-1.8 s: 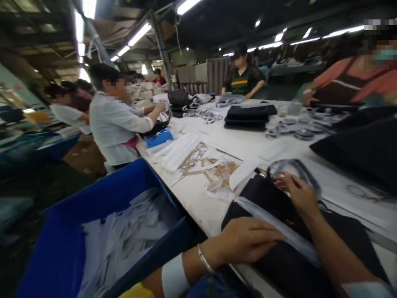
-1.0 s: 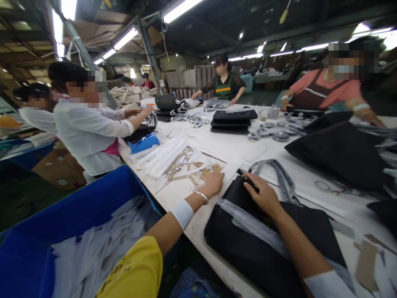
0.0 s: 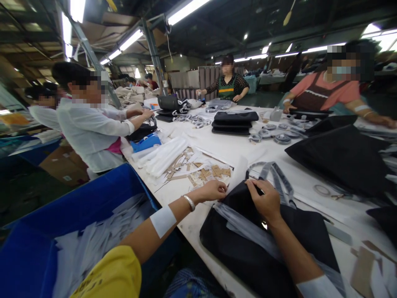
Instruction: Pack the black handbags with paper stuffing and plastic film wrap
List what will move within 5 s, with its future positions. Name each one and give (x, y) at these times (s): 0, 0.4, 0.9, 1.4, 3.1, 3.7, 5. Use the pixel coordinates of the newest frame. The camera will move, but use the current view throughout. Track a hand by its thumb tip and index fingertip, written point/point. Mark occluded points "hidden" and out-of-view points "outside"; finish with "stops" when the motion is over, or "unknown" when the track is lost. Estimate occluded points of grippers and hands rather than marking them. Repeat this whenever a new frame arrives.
black handbag with gold clasp: (264, 240) (255, 233) (247, 215) (242, 213) (249, 213) (258, 219) (275, 263)
white foam padding strip: (238, 175) (228, 171) (218, 183) (211, 203) (212, 205) (214, 211) hidden
left hand: (226, 196)/(229, 195) (222, 197)/(223, 201) (215, 196)/(218, 198) (210, 223)/(214, 221) (206, 221)/(209, 209) (212, 210)/(215, 212) (237, 222)/(243, 213)
right hand: (249, 182)/(247, 183) (245, 184)/(242, 176) (233, 185)/(231, 186) (225, 203)/(228, 206) (225, 198)/(230, 202) (223, 204)/(225, 206) (249, 238)/(241, 218)

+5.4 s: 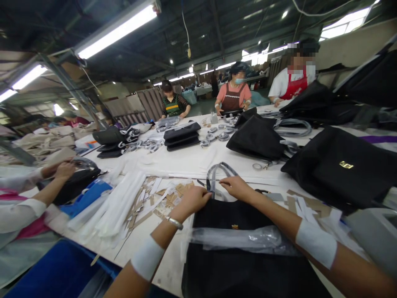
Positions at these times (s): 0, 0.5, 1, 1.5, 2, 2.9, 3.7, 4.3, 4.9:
black handbag with gold clasp: (245, 252) (236, 242) (233, 230) (233, 224) (231, 222) (238, 215) (233, 199) (216, 200) (233, 202)
coiled strap wrapped in plastic: (205, 143) (205, 143) (205, 143) (205, 143) (205, 143) (205, 143) (205, 143) (203, 147) (219, 141)
left hand: (213, 194)/(208, 200) (210, 176)/(206, 171) (218, 168)/(215, 167) (221, 163)/(220, 170) (223, 164)/(218, 178) (228, 172)/(223, 177) (219, 156)/(216, 145) (213, 164)/(214, 169) (211, 160)/(212, 165)
right hand: (222, 185)/(217, 185) (227, 191)/(222, 190) (228, 191)/(221, 189) (228, 188)/(223, 182) (231, 181)/(234, 169) (240, 165)/(234, 160) (228, 160)/(221, 155) (201, 148)/(202, 143) (213, 139)/(213, 141)

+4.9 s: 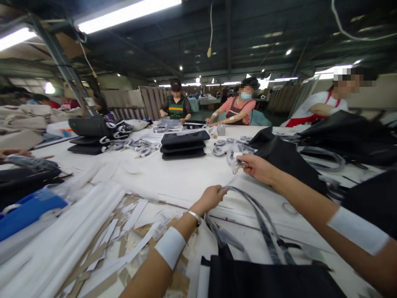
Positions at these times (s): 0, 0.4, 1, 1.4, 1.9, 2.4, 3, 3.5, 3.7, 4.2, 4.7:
black handbag with gold clasp: (267, 281) outside outside outside outside outside outside outside outside outside outside
coiled strap wrapped in plastic: (236, 161) (279, 250) (314, 271) (288, 265) (292, 274) (282, 275) (295, 294) outside outside outside outside
left hand: (227, 189)/(226, 196) (261, 185)/(250, 190) (287, 239)/(275, 219) (271, 250)/(271, 225) (277, 253)/(273, 227) (269, 247)/(262, 221) outside/(267, 232) outside/(287, 262) outside/(290, 269) outside/(294, 284) outside/(286, 278)
right hand: (235, 159)/(233, 161) (278, 234)/(267, 231) (320, 258)/(297, 239) (303, 255)/(281, 248) (305, 264)/(276, 248) (297, 267)/(275, 251) outside/(280, 271) outside outside outside outside

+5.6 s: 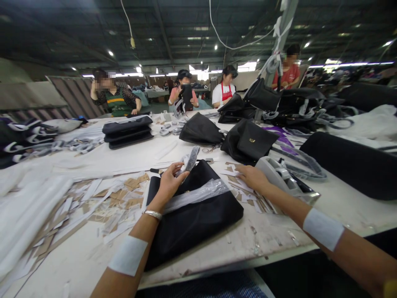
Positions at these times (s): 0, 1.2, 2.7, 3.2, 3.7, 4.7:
coiled strap wrapped in plastic: (185, 164) (177, 169) (180, 170) (186, 168) stops
brown cardboard strip: (233, 165) (198, 168) (184, 174) (187, 174) (186, 173) (188, 178)
left hand: (188, 173)/(183, 165) (177, 166)/(179, 161) (184, 173)/(185, 166) stops
right hand: (238, 175)/(236, 173) (204, 173)/(203, 176) (185, 172)/(182, 171) (187, 171)/(186, 175) (187, 171)/(184, 169) (186, 173)/(183, 175)

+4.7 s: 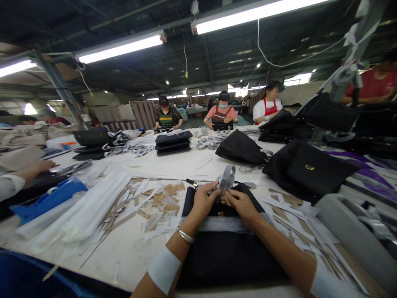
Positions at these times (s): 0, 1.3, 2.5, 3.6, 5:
coiled strap wrapped in plastic: (222, 185) (224, 187) (221, 187) (219, 193) (222, 182)
right hand: (224, 192)/(220, 193) (225, 189)/(222, 192) (225, 191)/(221, 191) (223, 192)/(219, 191) (223, 183)/(220, 185)

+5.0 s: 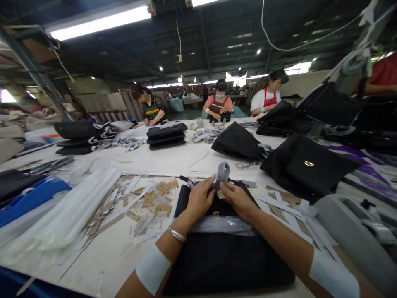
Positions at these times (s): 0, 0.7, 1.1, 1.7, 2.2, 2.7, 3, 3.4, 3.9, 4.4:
black handbag with gold clasp: (225, 242) (226, 244) (225, 242) (227, 244) (229, 244) stops
coiled strap wrapped in plastic: (218, 181) (219, 182) (226, 177) (225, 176) (226, 177) (221, 185) (230, 180) (230, 180) (229, 180) (223, 181)
brown cardboard strip: (220, 194) hidden hidden hidden hidden (222, 176) hidden hidden hidden hidden
left hand: (214, 190)/(217, 177) (219, 191)/(216, 177) (222, 185)/(224, 169) (223, 182)/(226, 168) (224, 178)/(228, 165) (221, 166)/(227, 156) (229, 180)/(234, 171) (227, 181)/(232, 171) (226, 183)/(231, 176) (226, 182)/(223, 174)
right hand: (220, 184)/(216, 184) (222, 185)/(218, 184) (227, 182)/(223, 184) (230, 180)/(226, 182) (229, 180)/(227, 182) (225, 180)/(226, 184) (230, 179)/(228, 181) (235, 181)/(230, 176) (232, 180)/(228, 178) (233, 179)/(230, 180)

